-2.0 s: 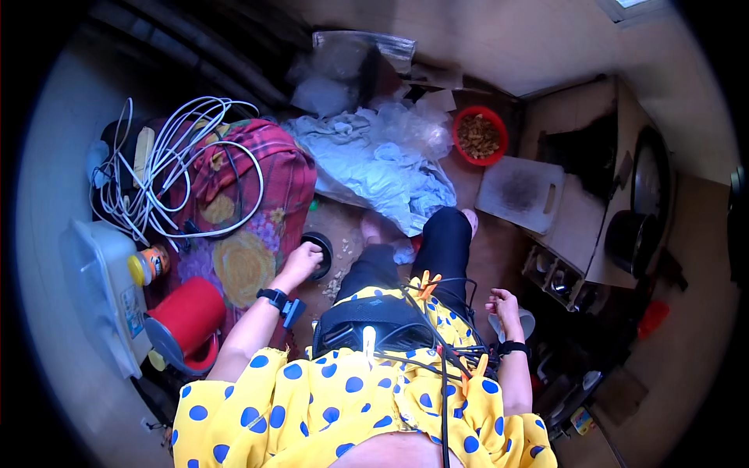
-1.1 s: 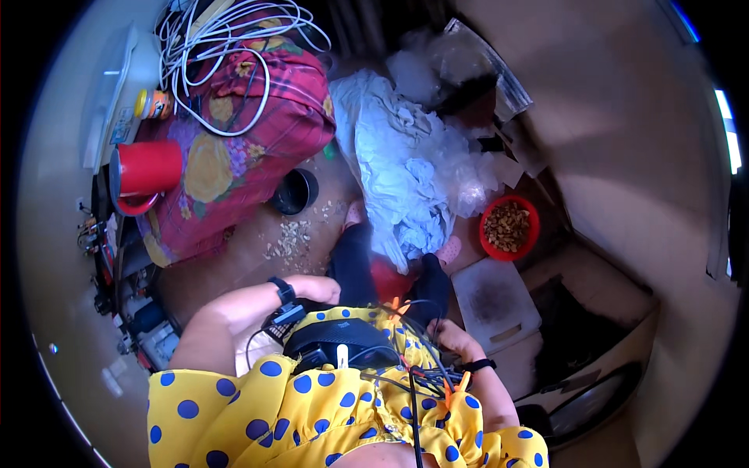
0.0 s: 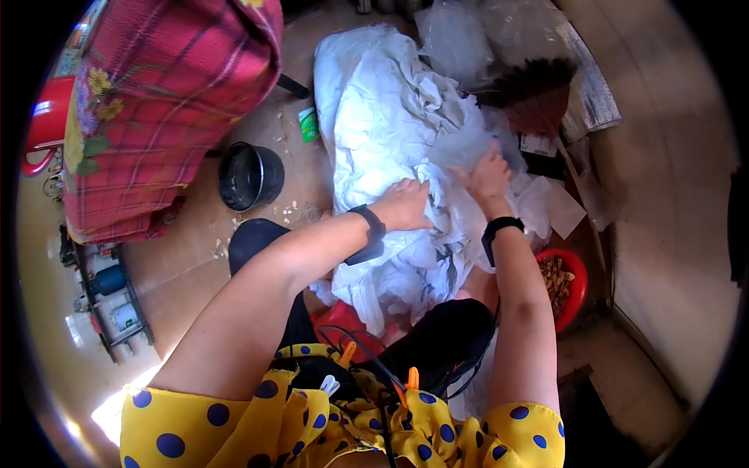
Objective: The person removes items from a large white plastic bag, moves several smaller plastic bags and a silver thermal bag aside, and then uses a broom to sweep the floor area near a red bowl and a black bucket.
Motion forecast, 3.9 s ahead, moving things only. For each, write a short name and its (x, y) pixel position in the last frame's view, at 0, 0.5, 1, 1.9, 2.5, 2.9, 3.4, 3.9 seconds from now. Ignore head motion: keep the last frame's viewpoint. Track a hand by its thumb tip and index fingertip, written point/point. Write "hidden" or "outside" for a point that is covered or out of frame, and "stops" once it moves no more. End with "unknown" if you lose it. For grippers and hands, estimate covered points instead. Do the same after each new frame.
large white woven sack: (386, 164) (396, 163) (382, 181) (360, 202) (334, 205) (330, 211) (362, 214) (368, 190)
crumpled clear plastic bag: (474, 158) (477, 187) (480, 188) (456, 227) (368, 261) (381, 254) stops
small crumpled white paper: hidden hidden (474, 203) (487, 129) stops
left hand: (426, 219)/(424, 183) (403, 218)/(404, 216) (386, 191)/(383, 190) (370, 158)/(373, 153) (341, 172)/(343, 176) (344, 168)/(347, 169) (335, 139)/(344, 133) (329, 163)/(330, 155)
right hand: (451, 166)/(497, 139) (449, 188)/(447, 161) (490, 206)/(502, 180) (400, 227)/(390, 214) (332, 184)/(322, 172) (397, 237)/(386, 226) (436, 280)/(449, 272) (420, 233)/(421, 236)

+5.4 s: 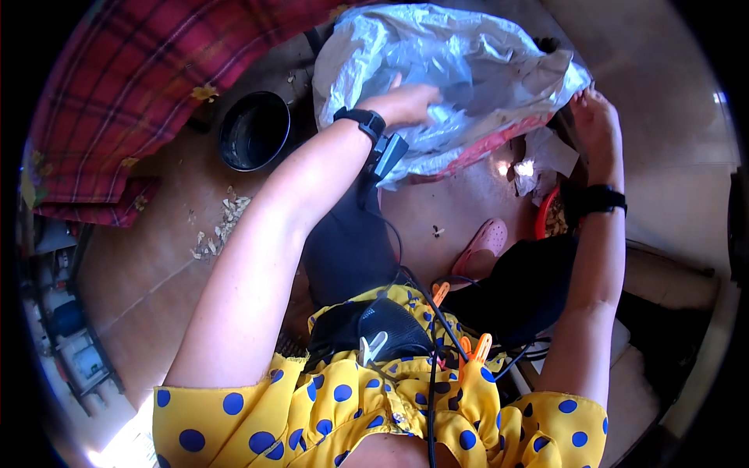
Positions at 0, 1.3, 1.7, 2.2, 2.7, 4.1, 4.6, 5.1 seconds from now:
large white woven sack: (445, 94) (416, 111) (421, 104) (412, 91) (412, 89) (421, 101) (425, 85) (419, 88)
small crumpled white paper: (504, 80) (504, 80) (504, 80) (504, 80) (480, 83) (543, 128) hidden hidden
crumpled white plastic wrapper: (529, 170) (529, 170) (529, 170) (529, 170) (529, 170) (555, 130) hidden hidden
left hand: (430, 120)/(438, 101) (365, 55)/(359, 45) (354, 112)/(358, 102) (348, 113)/(350, 107) (343, 109)/(341, 101) (355, 92)/(355, 89) (403, 80)/(404, 80) (383, 143)/(389, 139)
right hand: (586, 82)/(582, 82) (512, 116)/(512, 119) (503, 100)/(518, 78) (449, 112)/(445, 120) (475, 96)/(490, 86) (538, 155)/(548, 144) (428, 129)/(423, 112) (405, 131)/(397, 119)

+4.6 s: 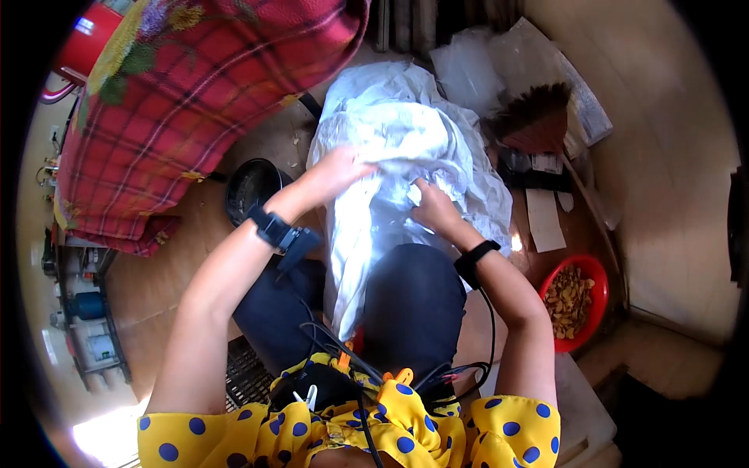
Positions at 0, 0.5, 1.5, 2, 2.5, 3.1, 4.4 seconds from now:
large white woven sack: (398, 170) (400, 167) (399, 174) (406, 178) (390, 185) (380, 171) (388, 172)
left hand: (371, 166)/(378, 163) (358, 228)/(368, 222) (319, 222)/(329, 214) (336, 219)/(342, 214) (340, 197)/(339, 175) (318, 205)/(300, 151) (369, 211)/(374, 172)
right hand: (417, 206)/(413, 186) (398, 203)/(393, 190) (556, 258)/(553, 252) (601, 229)/(601, 218) (658, 246)/(659, 218) (435, 183)/(433, 181) (532, 309)/(517, 314)

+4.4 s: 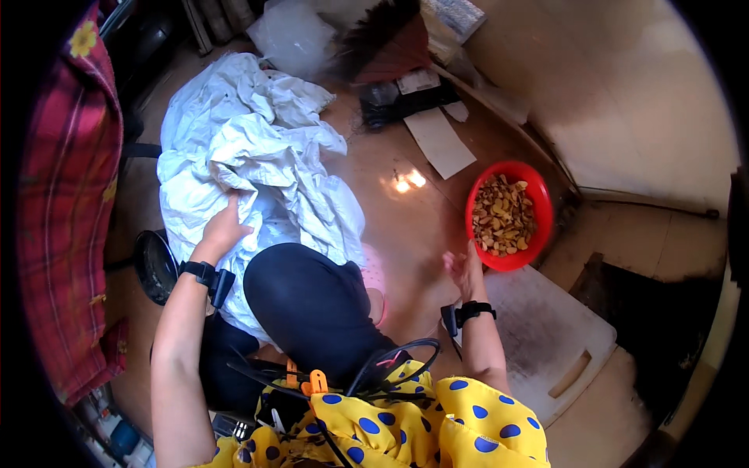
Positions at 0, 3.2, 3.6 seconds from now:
large white woven sack: (252, 175) (238, 170) (238, 170)
left hand: (248, 228)/(235, 187) (350, 453)/(353, 442) (252, 425)/(260, 416)

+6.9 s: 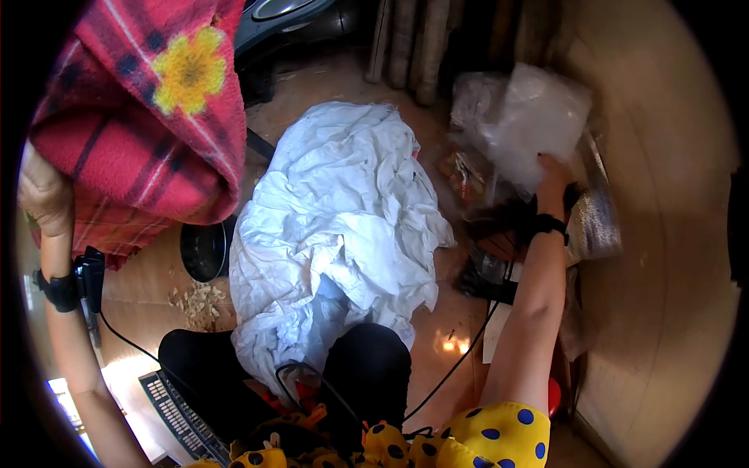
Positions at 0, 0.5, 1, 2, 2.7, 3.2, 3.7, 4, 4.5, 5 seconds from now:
large white woven sack: (334, 234) (334, 234) (334, 234) (334, 234) (334, 234) (334, 234) (334, 234) (334, 234) (334, 234) (321, 263)
bunch of clear plastic bags: (536, 123) (392, 191) (410, 204) (444, 313) (406, 224) (435, 242) (425, 269) (457, 256) (476, 276) (500, 308)
right hand: (537, 148)/(539, 146) (424, 229)/(421, 223) (432, 246)/(429, 240) (401, 419)/(381, 410) (465, 402)/(479, 386) (406, 398)/(386, 352) (544, 402)/(509, 335) (456, 394)/(430, 322) (484, 353)/(492, 339) (514, 372)/(531, 354)

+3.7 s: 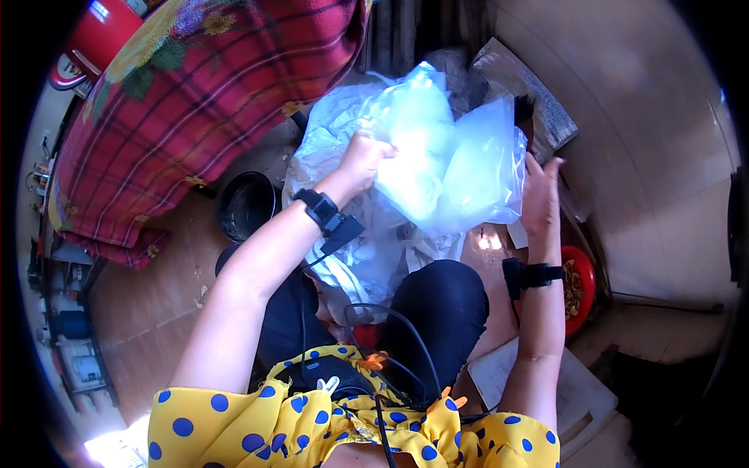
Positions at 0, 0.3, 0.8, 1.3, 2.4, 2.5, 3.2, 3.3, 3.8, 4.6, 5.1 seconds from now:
large white woven sack: (351, 205) (351, 205) (351, 205) (354, 196) (353, 148) (354, 147) (386, 147) (398, 150) (396, 173) (375, 183) (381, 187)
bunch of clear plastic bags: (445, 152) (460, 132) (475, 141) (501, 155) hidden hidden hidden hidden hidden hidden hidden
red broom with wooden handle: (524, 117) (524, 117) (524, 117) (524, 117) (524, 117) (524, 117) (524, 117) (524, 117) (524, 117) (560, 119) (523, 89)
left hand: (394, 148)/(400, 135) (445, 175)/(453, 164) (452, 219)/(458, 190) (351, 189)/(333, 176) (391, 202)/(385, 190) (389, 199)/(384, 188) (367, 211)/(367, 171) (377, 205)/(393, 164) (336, 197)/(343, 181) (303, 216)/(303, 210) (311, 215)/(314, 208)
right hand: (556, 160)/(514, 148) (497, 137)/(464, 139) (505, 166)/(506, 161) (532, 175)/(536, 164) (401, 149)/(400, 135) (399, 151)/(398, 137) (394, 182)/(389, 167) (419, 200)/(409, 189) (553, 227)/(557, 221) (553, 207)/(556, 201) (579, 154)/(579, 151)

